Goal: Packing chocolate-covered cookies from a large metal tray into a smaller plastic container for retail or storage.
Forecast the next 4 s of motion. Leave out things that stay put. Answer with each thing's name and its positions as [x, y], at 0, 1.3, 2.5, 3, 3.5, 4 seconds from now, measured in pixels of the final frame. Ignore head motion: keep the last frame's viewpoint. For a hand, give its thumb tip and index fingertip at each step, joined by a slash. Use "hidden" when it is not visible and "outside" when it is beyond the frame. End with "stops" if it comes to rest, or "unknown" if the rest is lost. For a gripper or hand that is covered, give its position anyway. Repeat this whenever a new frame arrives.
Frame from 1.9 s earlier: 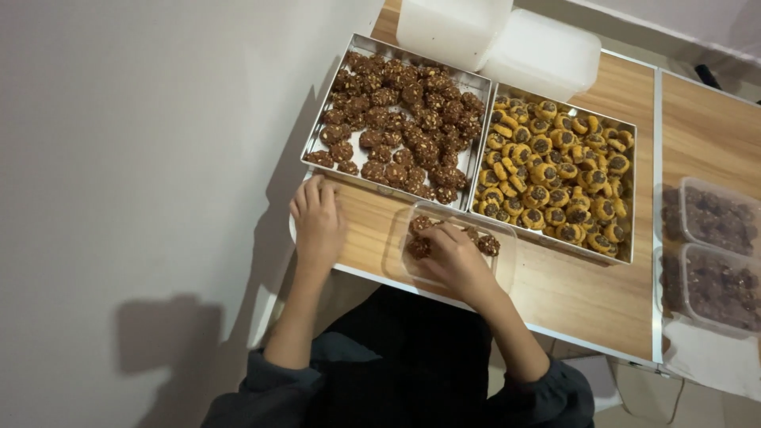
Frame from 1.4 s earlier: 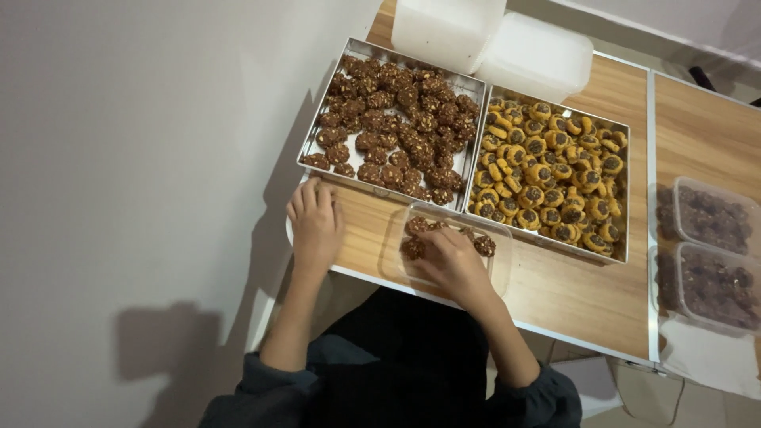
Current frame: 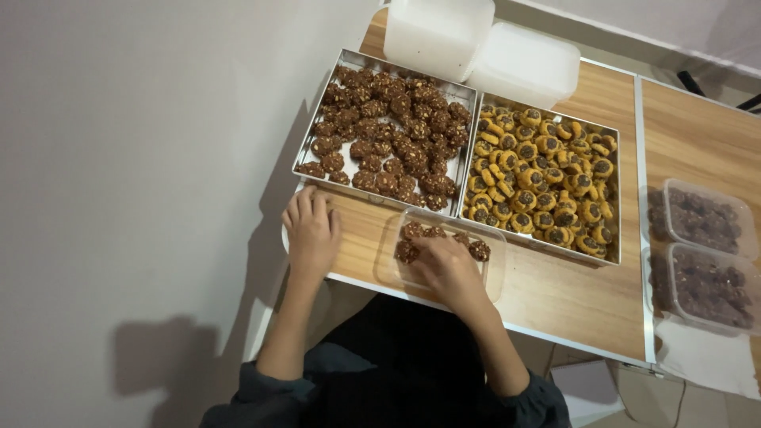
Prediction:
chocolate nut cookie: [407, 251] [409, 255] [472, 271] [480, 267] stops
right hand: [414, 267]/[409, 242] [425, 265]/[409, 249] [464, 290]/[479, 267] [475, 285]/[493, 245] stops

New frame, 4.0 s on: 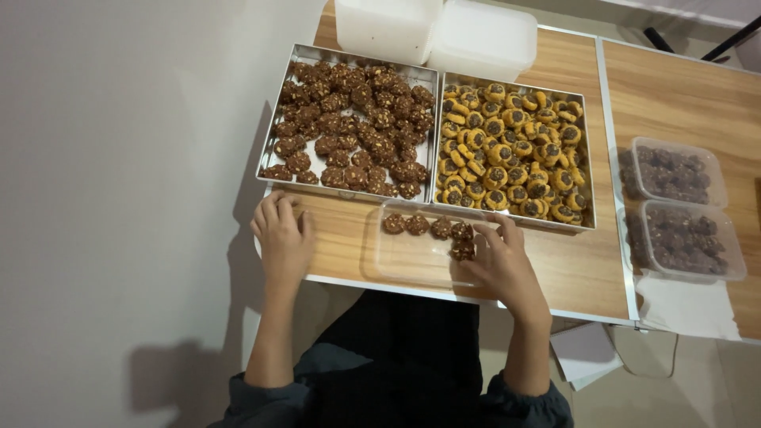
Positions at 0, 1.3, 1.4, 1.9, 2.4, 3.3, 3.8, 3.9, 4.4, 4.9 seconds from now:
chocolate nut cookie: hidden hidden hidden [317, 121] [435, 246] [440, 249] stops
left hand: [304, 215]/[298, 206] [316, 118]/[292, 128] [321, 116]/[299, 131] [328, 131]/[307, 119] [428, 262]/[427, 234] [433, 260]/[430, 238] [442, 261]/[431, 253] [441, 259]/[431, 252] [376, 180]/[369, 170] [348, 131]/[346, 121]
right hand: [460, 268]/[473, 228] [531, 250]/[531, 242] stops

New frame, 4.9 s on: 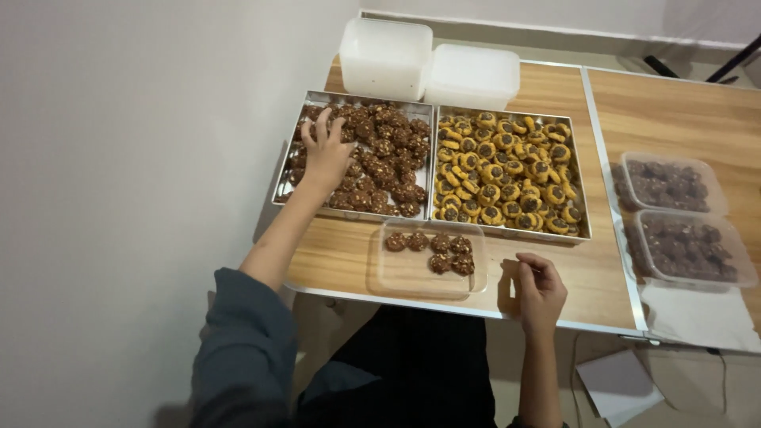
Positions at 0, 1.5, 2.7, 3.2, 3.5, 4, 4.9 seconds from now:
chocolate nut cookie: hidden [382, 145] [423, 262] stops
left hand: [353, 161]/[350, 152] [390, 158]/[372, 151] [416, 276]/[408, 261] [419, 274]/[411, 265] [418, 275]/[411, 265] [400, 244]/[397, 239] [409, 164]/[396, 158]

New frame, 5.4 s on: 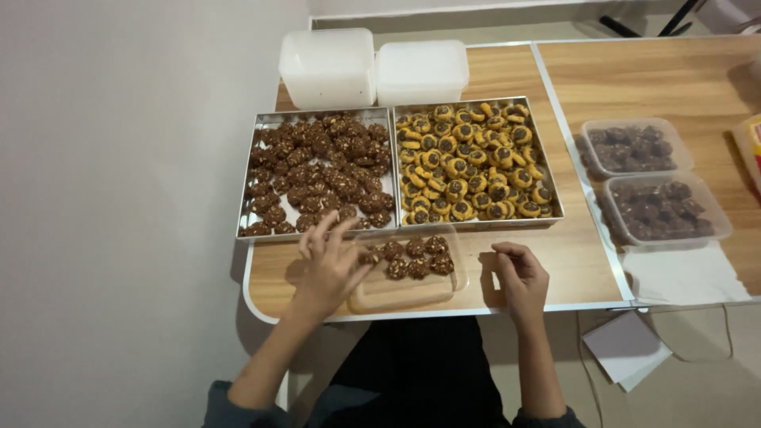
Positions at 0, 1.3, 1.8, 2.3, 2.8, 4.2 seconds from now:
chocolate nut cookie: [366, 257] [378, 280] [379, 280] [377, 276] hidden [369, 271]
left hand: [371, 266]/[362, 255] [371, 294]/[364, 273] [379, 299]/[362, 263] [374, 293]/[359, 266] [395, 286]/[393, 259] [333, 235]/[324, 225]

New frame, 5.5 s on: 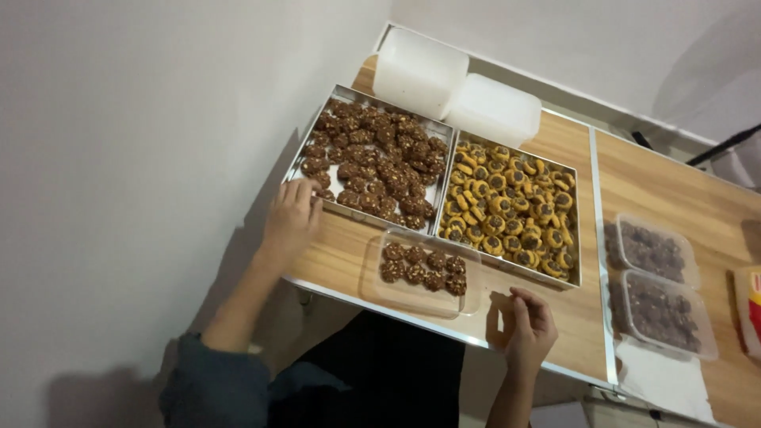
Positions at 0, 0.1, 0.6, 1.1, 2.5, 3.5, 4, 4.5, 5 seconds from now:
chocolate nut cookie: hidden hidden hidden [342, 146] [447, 305] [450, 306] [457, 306] stops
left hand: [318, 203]/[317, 190] [314, 183]/[313, 171] [338, 162]/[334, 152] [342, 161]/[329, 148] [431, 311]/[450, 288] [436, 305]/[450, 287] [445, 307]/[453, 295] [448, 308]/[452, 297] [453, 301]/[460, 286]
right hand: [520, 299]/[517, 294] [520, 299]/[517, 294] [520, 301]/[517, 293] [520, 303]/[520, 297] [471, 322]/[482, 294] [455, 325]/[461, 301] [458, 320]/[470, 296] stops

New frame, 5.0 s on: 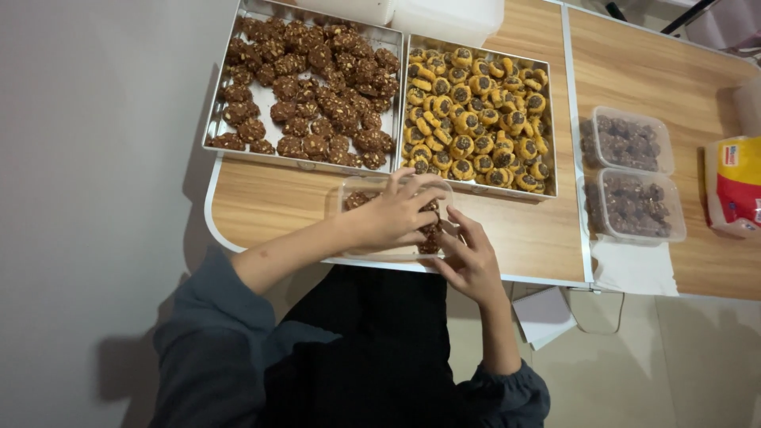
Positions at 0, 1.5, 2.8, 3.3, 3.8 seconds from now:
chocolate nut cookie: hidden [282, 109] [370, 237] [370, 193] [274, 115]
left hand: [422, 238]/[427, 222] [295, 120]/[267, 123] [366, 256]/[367, 224] [370, 211]/[360, 185] [280, 132]/[261, 103]
right hand: [430, 255]/[436, 234] [481, 225]/[480, 217] stops

